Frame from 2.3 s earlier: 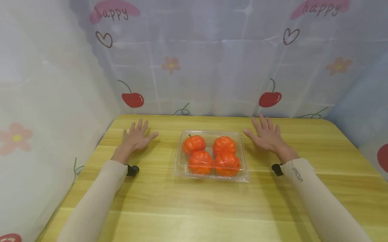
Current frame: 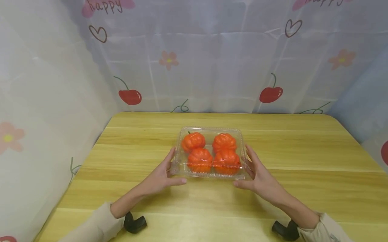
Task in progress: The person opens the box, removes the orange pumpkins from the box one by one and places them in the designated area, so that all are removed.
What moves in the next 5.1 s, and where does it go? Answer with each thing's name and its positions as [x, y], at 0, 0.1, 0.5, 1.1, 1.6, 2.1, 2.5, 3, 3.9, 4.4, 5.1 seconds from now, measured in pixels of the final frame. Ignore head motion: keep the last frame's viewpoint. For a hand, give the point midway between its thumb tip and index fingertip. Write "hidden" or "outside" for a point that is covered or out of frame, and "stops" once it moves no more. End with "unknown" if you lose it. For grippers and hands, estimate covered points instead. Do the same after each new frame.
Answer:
clear plastic box lid: [212, 149] [212, 149] [212, 148] [212, 148] [211, 148] [211, 148] [211, 147] [211, 134] [206, 122] stops
right hand: [240, 162] [240, 162] [241, 162] [240, 160] [241, 161] [240, 160] [241, 160] [244, 160] [239, 159] [234, 140] [221, 138]

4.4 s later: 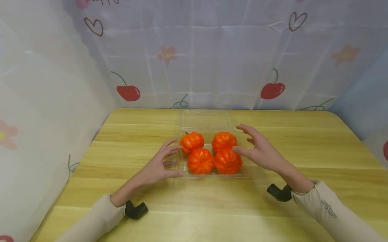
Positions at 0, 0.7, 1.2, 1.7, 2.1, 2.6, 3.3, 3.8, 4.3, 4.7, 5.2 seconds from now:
small orange pumpkin: [224, 141] [224, 141] [223, 142] [223, 143] [223, 143] [223, 142] [223, 140] [224, 139] [228, 136] [231, 136] [234, 134]
right hand: [235, 138] [222, 136] [222, 137] [223, 138] [223, 138] [223, 139] [224, 137] [226, 137] [231, 133] [233, 136] [236, 134]

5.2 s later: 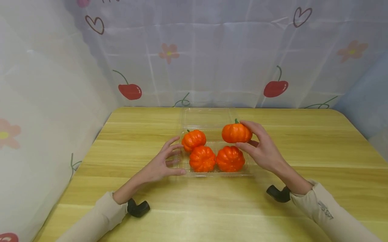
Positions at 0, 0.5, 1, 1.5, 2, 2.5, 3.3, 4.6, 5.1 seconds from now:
small orange pumpkin: [236, 133] [241, 136] [246, 136] [250, 137] [263, 135] [269, 135] [269, 139] stops
right hand: [239, 133] [244, 133] [247, 137] [251, 137] [263, 134] [270, 135] [272, 140] stops

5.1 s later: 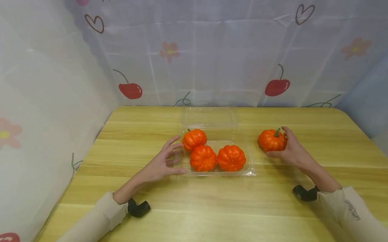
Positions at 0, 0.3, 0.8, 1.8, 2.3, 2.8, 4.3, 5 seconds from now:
small orange pumpkin: [232, 158] [232, 158] [232, 158] [232, 158] [230, 160] [231, 160] [232, 155] [238, 153]
right hand: [275, 139] [277, 140] [258, 150] [224, 150] [223, 156] [225, 157] [232, 153] [240, 153]

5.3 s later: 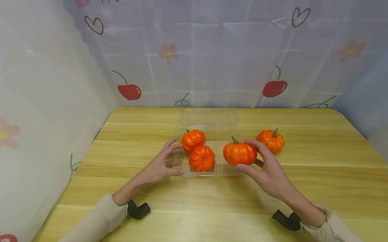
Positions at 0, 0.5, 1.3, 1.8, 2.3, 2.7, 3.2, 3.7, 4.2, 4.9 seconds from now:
small orange pumpkin: [240, 154] [247, 151] [250, 154] [258, 156] [263, 158] [271, 158] [282, 160] [289, 157] [301, 153] [307, 146]
right hand: [242, 154] [247, 151] [250, 156] [259, 156] [260, 156] [269, 155] [281, 156] [289, 153] [301, 151] [307, 142]

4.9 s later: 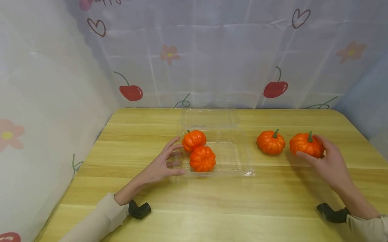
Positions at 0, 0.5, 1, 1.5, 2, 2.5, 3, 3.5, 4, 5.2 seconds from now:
small orange pumpkin: [307, 147] [302, 144] [298, 145] stops
right hand: [307, 143] [303, 141] [298, 143] [298, 143] [298, 142] [300, 141] [303, 140] [274, 143] [237, 148] [201, 154]

